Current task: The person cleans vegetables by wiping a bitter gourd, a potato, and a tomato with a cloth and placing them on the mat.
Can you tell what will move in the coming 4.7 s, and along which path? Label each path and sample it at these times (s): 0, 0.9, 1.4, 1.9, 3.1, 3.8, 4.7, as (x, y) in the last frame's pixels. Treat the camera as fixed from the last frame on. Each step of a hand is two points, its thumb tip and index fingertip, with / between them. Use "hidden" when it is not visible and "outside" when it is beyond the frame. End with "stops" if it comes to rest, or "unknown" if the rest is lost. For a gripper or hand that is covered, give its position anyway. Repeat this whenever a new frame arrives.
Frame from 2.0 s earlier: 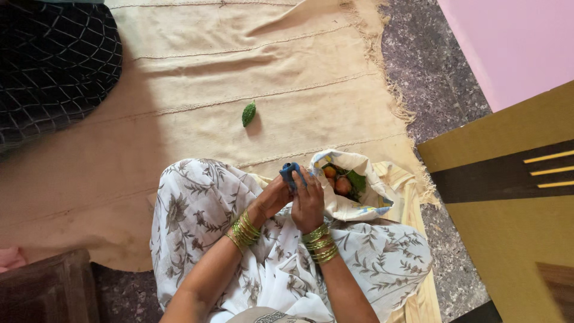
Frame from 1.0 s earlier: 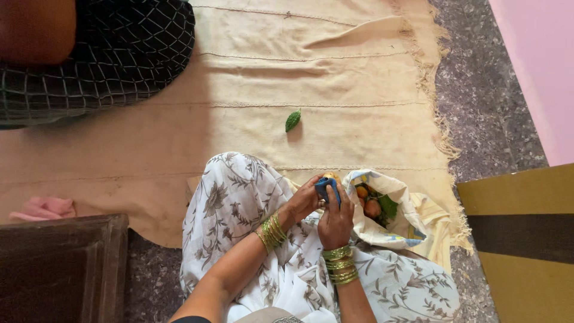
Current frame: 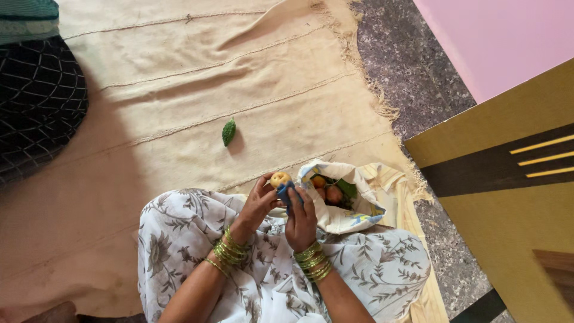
potato: (280, 180) (282, 188) (281, 184) (286, 180) (282, 193) hidden (282, 201)
left hand: (280, 193)/(281, 177) (282, 196)/(284, 182) (277, 189)/(281, 177) (276, 188)/(283, 177) (276, 187)/(289, 181) (268, 183)/(284, 181) (279, 188)/(291, 193)
right hand: (297, 209)/(294, 188) (301, 205)/(294, 186) (294, 209)/(290, 189) (292, 208)/(290, 187) (297, 201)/(295, 188) (284, 206)/(279, 193) (295, 200)/(291, 188)

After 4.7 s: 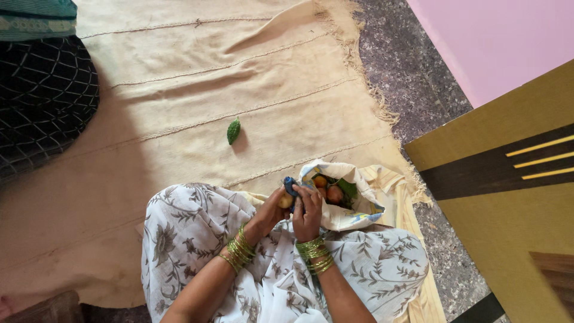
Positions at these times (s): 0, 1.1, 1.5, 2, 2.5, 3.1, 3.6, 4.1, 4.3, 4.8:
blue cloth: (291, 187) (273, 199) (280, 197) (283, 193) (279, 197) (284, 193) (289, 193) (292, 188) (277, 196) (288, 188)
potato: (285, 200) (280, 189) (279, 194) (279, 201) (283, 188) (279, 202) (281, 200) (280, 197) (279, 185) (279, 195)
left hand: (282, 187)/(294, 193) (267, 183)/(282, 189) (275, 192)/(287, 194) (273, 187)/(290, 192) (272, 190)/(287, 193) (276, 191)/(290, 195) (274, 187)/(290, 196) (276, 184)/(291, 193) (267, 183)/(284, 192) (274, 185)/(287, 189)
right hand: (298, 198)/(294, 187) (282, 214)/(274, 199) (286, 213)/(280, 197) (291, 209)/(285, 195) (291, 212)/(284, 198) (292, 211)/(285, 195) (295, 209)/(291, 194) (295, 206)/(292, 189) (287, 212)/(282, 194) (293, 204)/(291, 188)

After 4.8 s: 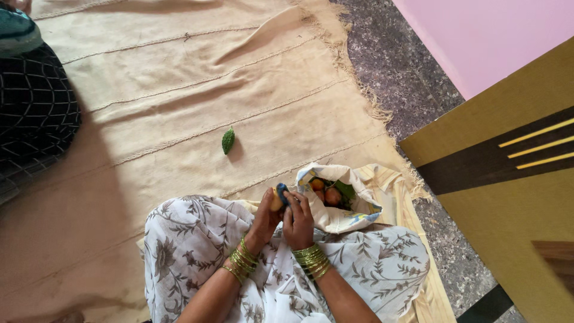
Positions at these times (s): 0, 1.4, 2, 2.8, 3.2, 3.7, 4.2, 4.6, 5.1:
blue cloth: (283, 193) (285, 193) (283, 195) (275, 203) (281, 196) (281, 196) (277, 199) (277, 198) (288, 200)
right hand: (289, 209)/(286, 192) (292, 209)/(286, 192) (290, 211)/(284, 192) (284, 219)/(277, 199) (286, 212)/(283, 195) (286, 214)/(279, 196) (284, 215)/(278, 197) (282, 214)/(279, 197) (282, 209)/(290, 190)

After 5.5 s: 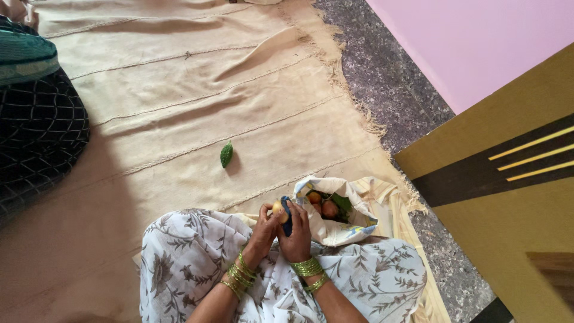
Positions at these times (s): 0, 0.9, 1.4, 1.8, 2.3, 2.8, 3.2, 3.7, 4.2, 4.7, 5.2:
blue cloth: (287, 214) (283, 211) (283, 210) (285, 210) (286, 211) (280, 211) (285, 213) (280, 214) (279, 211) stops
potato: (279, 212) (274, 212) (275, 209) (275, 208) (277, 210) (271, 207) (277, 207) (272, 216) (273, 213) (270, 214) (267, 214)
left hand: (279, 209)/(276, 207) (268, 206)/(280, 206) (276, 209)/(283, 205) (273, 206)/(279, 202) (278, 209)/(277, 204) (271, 206)/(276, 201) (270, 206)/(278, 198) (267, 204)/(285, 207) stops
right hand: (276, 223)/(289, 201) (275, 225)/(282, 203) (276, 224)/(284, 202) (276, 222)/(287, 200) (274, 222)/(289, 200) (278, 224)/(281, 205) (274, 221)/(289, 199) (272, 225)/(282, 201) (274, 224)/(278, 202) stops

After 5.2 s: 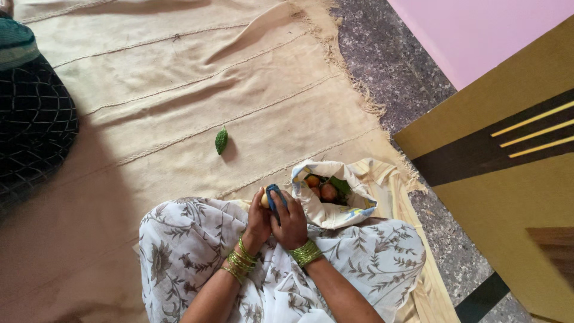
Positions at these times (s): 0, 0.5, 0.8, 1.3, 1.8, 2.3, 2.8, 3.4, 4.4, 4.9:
potato: (265, 200) (269, 203) (270, 204) (268, 202) (270, 200) (266, 205) (264, 201) (268, 199) (260, 195) (253, 134)
left hand: (261, 190)/(277, 192) (264, 191)/(276, 193) (264, 191)/(275, 192) (262, 192)/(274, 196) (272, 193)/(277, 194) (258, 191)/(275, 196) (254, 190)/(269, 194) (255, 191)/(272, 194) (267, 190)/(265, 191) (263, 137)/(247, 127)

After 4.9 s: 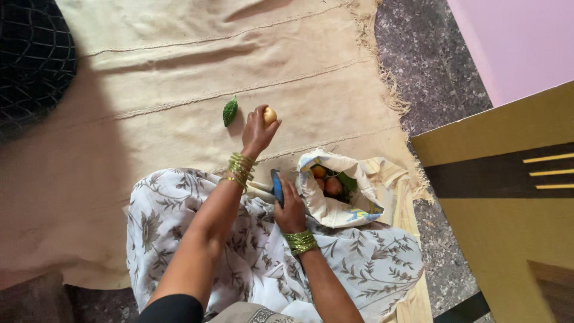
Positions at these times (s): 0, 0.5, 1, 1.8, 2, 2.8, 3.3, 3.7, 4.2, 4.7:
blue cloth: (277, 188) (273, 188) (268, 197) (267, 203) (266, 204) (358, 184) (406, 179) (405, 176) (285, 194) (291, 187)
orange tomato: (317, 171) (317, 171) hidden hidden hidden hidden (316, 226) (309, 218) (277, 194) (284, 192)
white cloth bag of vegetables: (338, 188) (338, 188) (338, 188) (338, 188) (338, 188) (329, 192) (357, 198) (350, 196) (357, 196) (357, 196)
left hand: (279, 120)/(264, 106) (278, 116)/(268, 99) (338, 191)/(339, 193) (336, 177)/(332, 171) (343, 198)/(338, 185) (314, 206)/(303, 205) (335, 212)/(330, 220) (321, 207)/(311, 213) (281, 193)/(288, 187) (283, 190)/(290, 183)
right hand: (280, 201)/(282, 173) (279, 202)/(277, 175) (272, 207)/(270, 182) (266, 216)/(266, 189) (265, 216)/(266, 192) (353, 192)/(367, 179) (403, 186)/(409, 177) (396, 181)/(412, 171) (283, 204)/(289, 184) (289, 200)/(294, 182)

